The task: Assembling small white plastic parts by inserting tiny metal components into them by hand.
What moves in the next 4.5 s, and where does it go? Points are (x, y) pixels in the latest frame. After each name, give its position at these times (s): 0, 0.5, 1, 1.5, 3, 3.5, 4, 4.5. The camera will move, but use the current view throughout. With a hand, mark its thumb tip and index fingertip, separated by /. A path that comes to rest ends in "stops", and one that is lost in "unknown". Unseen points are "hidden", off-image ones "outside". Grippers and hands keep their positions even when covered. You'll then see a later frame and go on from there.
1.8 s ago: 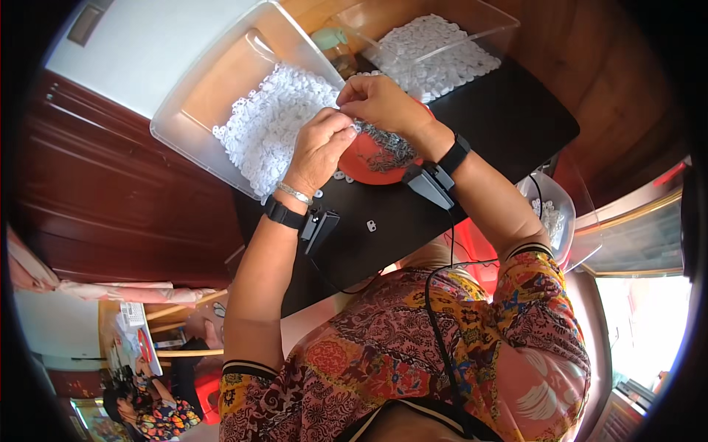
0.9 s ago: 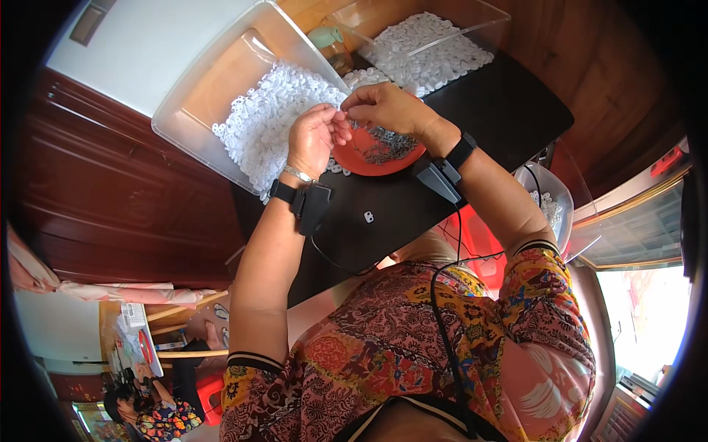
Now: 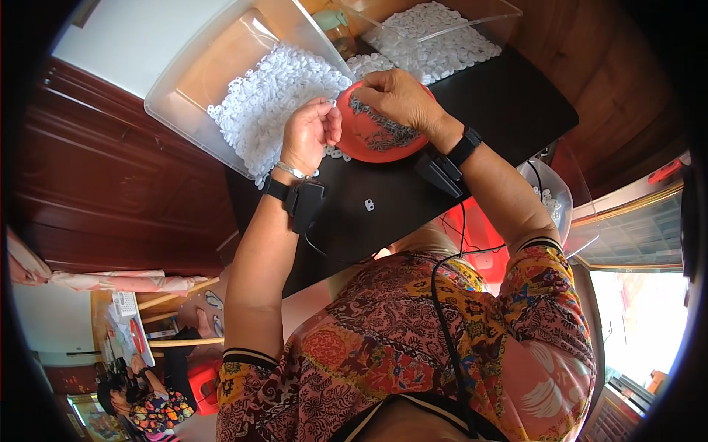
small white plastic part: (332, 103) (327, 108) (356, 113) (356, 111) (330, 182) (336, 185) stops
left hand: (325, 103)/(330, 110) (321, 111)/(326, 117) (352, 114)/(358, 120) (350, 110)/(359, 117) (325, 182)/(330, 196) (333, 185)/(333, 199) (337, 187)/(333, 201) (340, 186)/(332, 203)
right hand: (362, 98)/(368, 103) (360, 92)/(371, 100) (358, 105)/(367, 116) (363, 110)/(365, 116) (343, 165)/(340, 170) (344, 171)/(340, 174) (344, 177)/(342, 179) (343, 180)/(343, 181)

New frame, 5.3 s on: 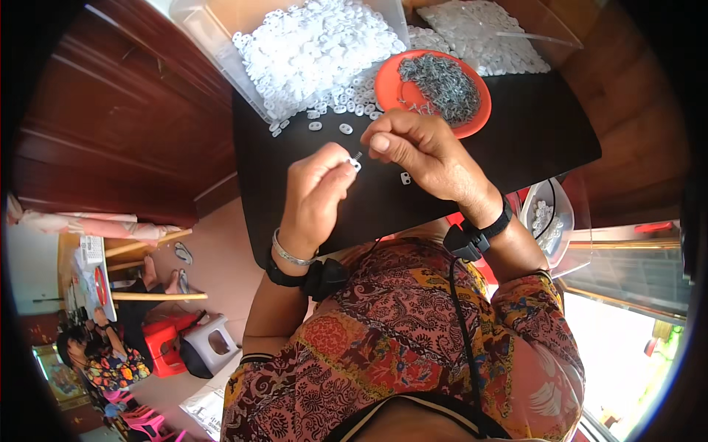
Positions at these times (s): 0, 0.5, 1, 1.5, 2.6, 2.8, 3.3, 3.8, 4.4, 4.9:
small white plastic part: (353, 165) (268, 103) (270, 110) (275, 111) (296, 115) (304, 115) (311, 121) (315, 123) stops
tiny metal spring: (357, 156) hidden hidden hidden (296, 107) (305, 107) (313, 114) stops
left hand: (349, 163)/(347, 178) (267, 102)/(275, 105) (272, 109)/(282, 113) (277, 111)/(287, 115) (291, 116)/(300, 129) (296, 117)/(306, 125) (308, 122)/(313, 135) stops
right hand: (373, 141)/(372, 144) (356, 116)/(355, 109) (397, 172)/(397, 164) (400, 131)/(395, 126) (327, 110)/(321, 107) (320, 103)/(310, 101) (321, 100)/(315, 99) (321, 103)/(316, 100) (323, 105)/(318, 103) (326, 100)/(319, 100)

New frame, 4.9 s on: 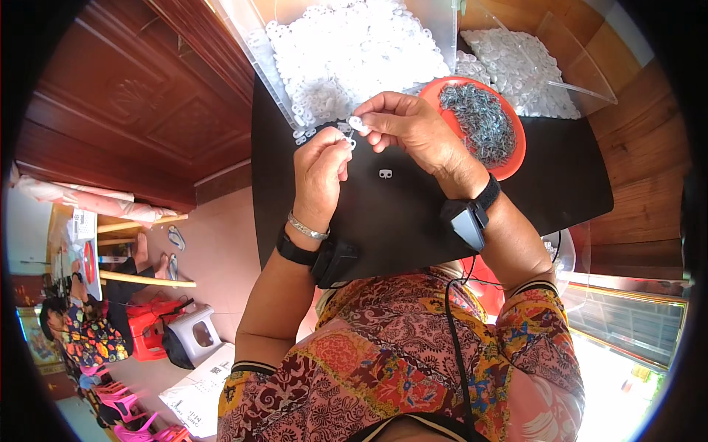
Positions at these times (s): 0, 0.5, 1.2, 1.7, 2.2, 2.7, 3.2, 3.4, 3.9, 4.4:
small white plastic part: (350, 144) (351, 144) (353, 146) (352, 145) (346, 138) (346, 138) (345, 138) (344, 137) (344, 163) (330, 164)
small white plastic part: (358, 125) (357, 128) (357, 128) (356, 129) (348, 130) (348, 136) (344, 132) (345, 129) (342, 151) (330, 158)
left hand: (345, 142)/(346, 158) (345, 141)/(346, 159) (347, 144)/(349, 160) (346, 144)/(348, 160) (342, 138)/(349, 152) (334, 131)/(348, 143) (330, 130)/(344, 139) (334, 129)/(339, 129) (345, 166)/(331, 138) (323, 172)/(317, 149)
right hand: (364, 117)/(355, 116) (362, 122)/(355, 121) (363, 123)/(356, 122) (362, 124)/(355, 122) (356, 147)/(347, 127) (350, 153)/(344, 136) (350, 150)/(341, 128) (351, 143)/(341, 125) (353, 168)/(339, 140) (342, 171)/(329, 157)

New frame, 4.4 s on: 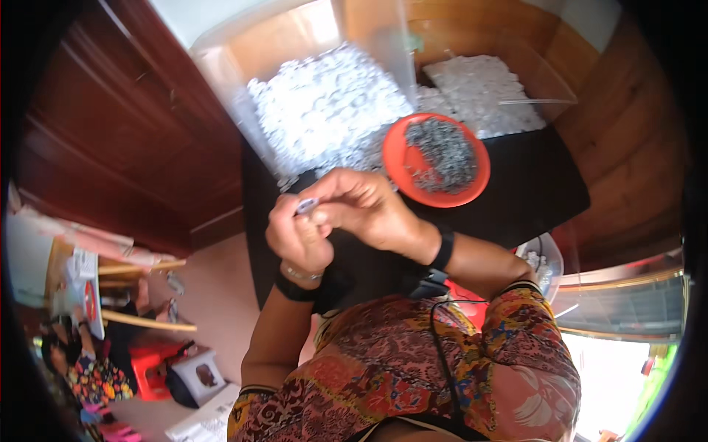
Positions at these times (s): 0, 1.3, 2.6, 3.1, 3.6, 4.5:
small white plastic part: (361, 212) (361, 212) (323, 178) (317, 173) (318, 176) (327, 181)
left hand: (302, 216)/(297, 198) (273, 193)/(290, 190) (315, 177)/(320, 184) (319, 182)/(331, 186) (312, 177)/(320, 188) (324, 183)/(329, 191)
right hand: (317, 215)/(305, 204) (432, 55)/(428, 57) (334, 183)/(333, 181) (322, 173)/(324, 175) (370, 144)/(371, 138) (413, 146)/(415, 144)

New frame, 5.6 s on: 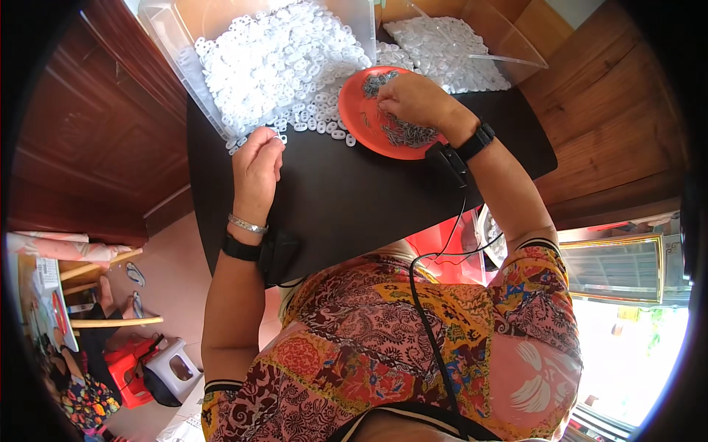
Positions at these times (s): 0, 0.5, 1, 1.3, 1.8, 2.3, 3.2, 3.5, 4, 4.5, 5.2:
small white plastic part: (281, 138) (285, 141) (281, 141) (283, 142) (293, 147) (295, 149) (297, 154) (299, 155) (298, 154) (248, 134) (247, 132)
tiny metal spring: hidden (353, 106) (288, 142) (290, 140) (296, 140) (297, 143) (299, 146) hidden hidden hidden hidden
left hand: (278, 140)/(282, 149) (281, 140)/(288, 152) (271, 138)/(282, 150) (278, 140)/(282, 155) (288, 143)/(289, 155) (291, 145)/(288, 155) (294, 147)/(291, 158) (298, 147)/(290, 156) (294, 148)/(297, 164) (243, 131)/(249, 142) (242, 127)/(248, 137)
right hand: (385, 106)/(387, 104) (360, 106)/(360, 112) (290, 145)/(298, 159) (293, 139)/(295, 146) (302, 142)/(302, 144) (311, 137)/(311, 139) (310, 145)/(312, 143) (308, 147)/(310, 144) (308, 140)/(309, 140) (309, 123)/(307, 118) (285, 145)/(289, 139)

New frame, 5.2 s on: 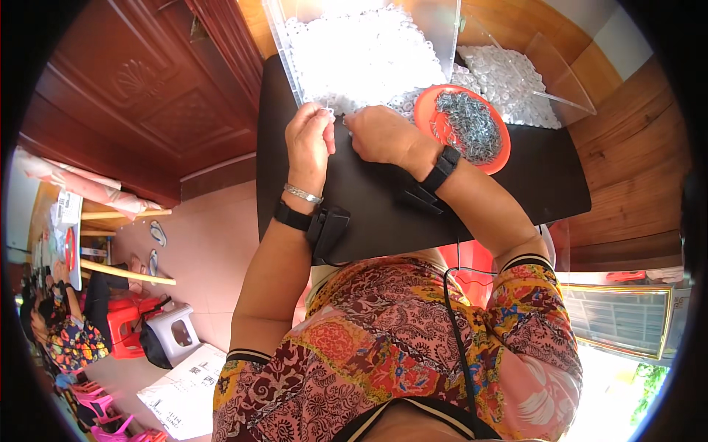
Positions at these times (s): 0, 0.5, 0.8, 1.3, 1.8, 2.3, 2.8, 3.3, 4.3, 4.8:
small white plastic part: (330, 115) (337, 121) (341, 120) (345, 122) (354, 127) (353, 128) (355, 126) (356, 125) (353, 156) (350, 134)
small white plastic part: (357, 124) (361, 118) (358, 120) (352, 123) (358, 114) (351, 119) (352, 119) (355, 117) (354, 151) (349, 130)
tiny metal spring: hidden (336, 111) (342, 113) (346, 115) (355, 120) hidden hidden hidden hidden hidden
left hand: (326, 109)/(330, 119) (331, 117)/(338, 126) (334, 118)/(343, 127) (337, 119)/(346, 128) (348, 125)/(352, 137) (346, 125)/(352, 137) (345, 123)/(355, 129) (355, 124)/(350, 120) (352, 161)/(342, 136) (343, 137)/(343, 130)
right hand: (356, 137)/(360, 133) (364, 117)/(355, 112) (365, 114)/(356, 112) (360, 117)/(353, 117) (366, 110)/(361, 107) (362, 120)/(356, 115) (354, 137)/(349, 119) (364, 131)/(351, 112) (364, 166)/(350, 140) (357, 142)/(343, 129)

